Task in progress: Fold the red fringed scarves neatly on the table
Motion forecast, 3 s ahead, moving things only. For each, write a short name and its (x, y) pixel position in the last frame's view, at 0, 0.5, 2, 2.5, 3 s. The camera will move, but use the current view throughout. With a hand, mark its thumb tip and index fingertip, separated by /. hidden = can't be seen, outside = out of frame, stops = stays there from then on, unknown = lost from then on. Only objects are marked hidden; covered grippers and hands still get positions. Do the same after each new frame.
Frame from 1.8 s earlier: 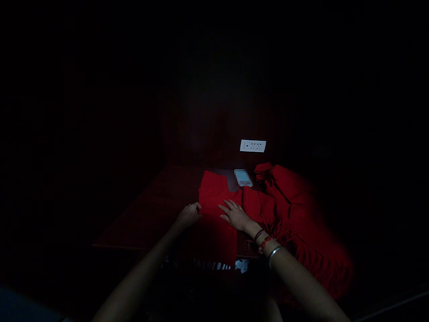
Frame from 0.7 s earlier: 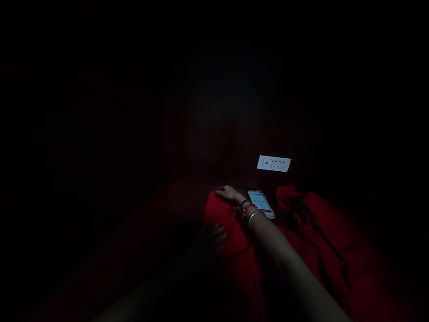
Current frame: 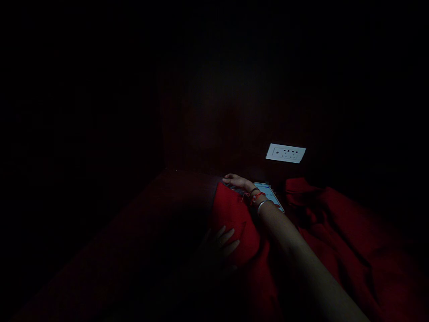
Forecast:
red fringed scarf: (236, 228) (236, 224) (231, 226) (244, 255) (216, 254)
left hand: (235, 268)/(241, 242) (236, 274)/(243, 247) (207, 204)/(208, 200) (238, 255)/(240, 239) (178, 222)/(173, 198)
right hand: (224, 181)/(224, 179) (229, 173)/(227, 174) (240, 197)/(242, 189) (277, 250)/(270, 234) (240, 251)/(243, 214)

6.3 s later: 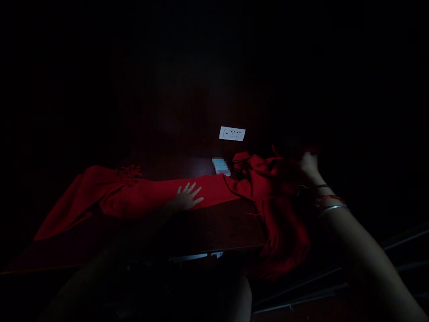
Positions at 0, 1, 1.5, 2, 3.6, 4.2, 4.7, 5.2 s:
red fringed scarf: (181, 195) (196, 197) (196, 187) (199, 166) (196, 195) (189, 195) (193, 195) (199, 192)
left hand: (201, 198)/(200, 186) (190, 185)/(190, 168) (188, 179)/(189, 176) (124, 144)/(125, 143) unknown
right hand: (293, 157)/(297, 146) (262, 170)/(257, 172) (281, 132)/(284, 135) (272, 164)/(273, 162) (236, 188)/(234, 176) (236, 181)/(233, 179) (242, 178)/(243, 176) (282, 149)/(285, 148)

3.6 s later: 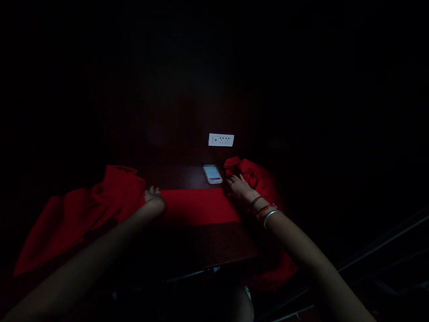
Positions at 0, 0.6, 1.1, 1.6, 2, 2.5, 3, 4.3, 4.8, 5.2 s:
red fringed scarf: (188, 206) (181, 206) (184, 206) (190, 203) (186, 199) (171, 193) (186, 200) (179, 204) (179, 208) (172, 194)
right hand: (228, 195)/(226, 182) (228, 188)/(226, 185) (232, 185)/(233, 183) (270, 153)/(272, 151) (289, 147)/(287, 147) (201, 205)/(203, 213) (227, 191)/(227, 189) (214, 193)/(208, 189) unknown

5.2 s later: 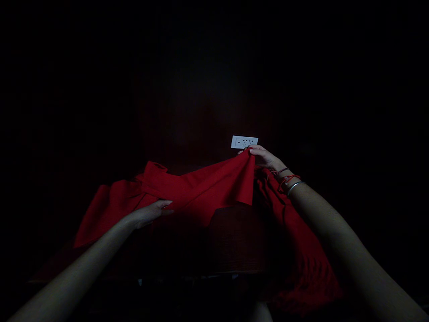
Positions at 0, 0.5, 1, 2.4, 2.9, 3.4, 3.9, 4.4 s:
red fringed scarf: (198, 192) (200, 199) (202, 202) (220, 211) (218, 205) (220, 206) (221, 203) (222, 198)
left hand: (176, 211)/(178, 205) (169, 215)/(172, 217) (195, 241)/(198, 218) (219, 191)/(219, 184) (223, 186)/(224, 180) (216, 192)/(215, 186) (220, 192)/(219, 185) (219, 186)/(217, 178)
right hand: (247, 151)/(242, 157) (233, 172)/(231, 168) (222, 218)/(218, 204) (225, 207)/(237, 195) (222, 210)/(224, 197) (231, 191)/(230, 190) (230, 176)/(232, 175) (235, 168)/(234, 164)

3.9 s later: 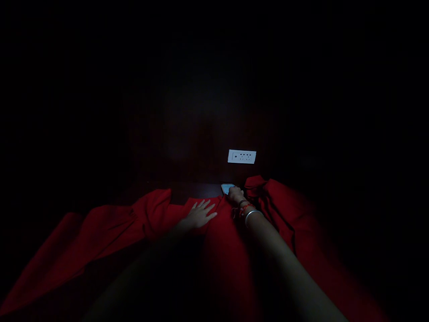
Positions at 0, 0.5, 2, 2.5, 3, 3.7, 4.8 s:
red fringed scarf: (218, 228) (219, 223) (208, 222) (225, 233) (236, 219) (226, 229) (228, 225)
left hand: (216, 215)/(215, 206) (215, 207)/(213, 198) (121, 208)/(114, 201) (219, 196)/(216, 177) (205, 206)/(204, 197) (188, 211)/(194, 210) (205, 193)/(202, 198)
right hand: (227, 194)/(229, 193) (233, 185)/(232, 181) (218, 232)/(223, 218) (247, 200)/(244, 193) unknown

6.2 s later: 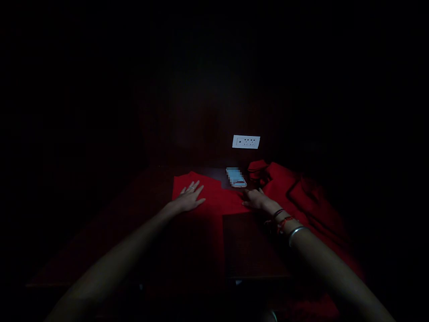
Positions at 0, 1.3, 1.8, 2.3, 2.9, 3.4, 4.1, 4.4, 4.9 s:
red fringed scarf: (204, 204) (216, 199) (217, 196) (210, 198) (199, 203) (203, 201) (209, 205) (213, 203) (213, 205)
left hand: (203, 202)/(201, 187) (198, 208)/(200, 201) unknown
right hand: (243, 203)/(243, 195) (303, 202)/(302, 197) (320, 168)/(319, 170) (307, 168)/(308, 166) (211, 190)/(212, 188) (223, 175)/(225, 176) (238, 196)/(237, 192) (241, 180)/(238, 177) (244, 191)/(242, 191)

